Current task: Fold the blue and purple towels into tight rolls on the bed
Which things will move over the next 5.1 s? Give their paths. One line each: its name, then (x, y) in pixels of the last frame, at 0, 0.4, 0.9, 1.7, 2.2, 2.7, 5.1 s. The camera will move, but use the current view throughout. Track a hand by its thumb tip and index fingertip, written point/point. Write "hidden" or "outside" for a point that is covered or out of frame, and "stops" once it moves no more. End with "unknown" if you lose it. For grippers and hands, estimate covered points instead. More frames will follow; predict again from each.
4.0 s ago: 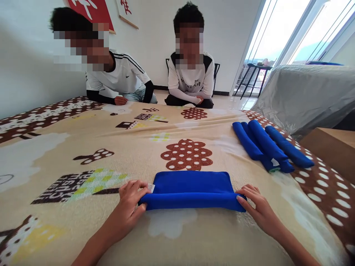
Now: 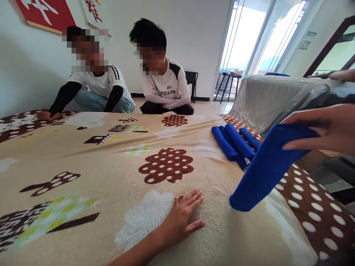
blue towel roll: (238, 137) (249, 122) (229, 139) (229, 139) (229, 139) (229, 139) hidden
lighter blue towel roll: (251, 139) (251, 139) (251, 139) (253, 142) (257, 144) stops
blue towel roll: (239, 142) (239, 142) (239, 142) (239, 142) (239, 142) (235, 135) hidden
left hand: (205, 226)/(206, 200) (201, 225)/(205, 201) (196, 210)/(203, 201) (196, 211)/(202, 201) (202, 226)/(203, 201) (200, 225)/(204, 202) unknown

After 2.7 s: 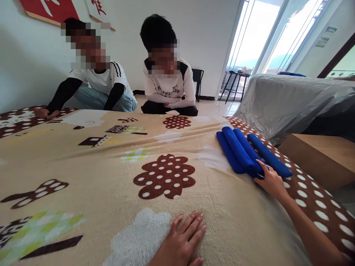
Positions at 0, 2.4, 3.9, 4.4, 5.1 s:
lighter blue towel roll: (269, 155) (269, 155) hidden (271, 151) (243, 136)

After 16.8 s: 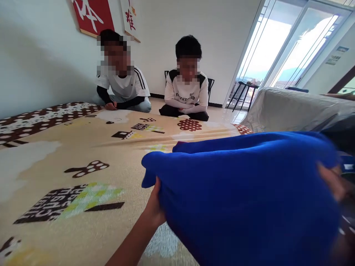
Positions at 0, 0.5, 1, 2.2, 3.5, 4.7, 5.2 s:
blue towel with white tag: (244, 192) (158, 193) (84, 169) (83, 170) (215, 200) (218, 203) (222, 209)
stack of purple and green towels: hidden (217, 158) (72, 200) (73, 205) (60, 171) (57, 176) (57, 176)

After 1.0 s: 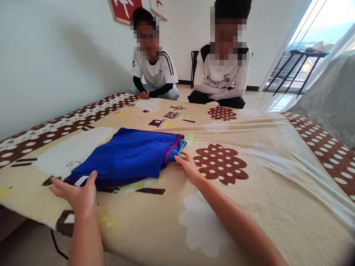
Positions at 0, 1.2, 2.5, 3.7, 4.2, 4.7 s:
blue towel with white tag: (130, 155) (130, 156) (259, 205) (282, 222) (291, 233) (260, 209)
stack of purple and green towels: (125, 182) (127, 187) (114, 153) stops
right hand: (172, 156)/(175, 153) (262, 193)/(248, 189) (292, 204)/(282, 194) (286, 263)/(268, 258) unknown

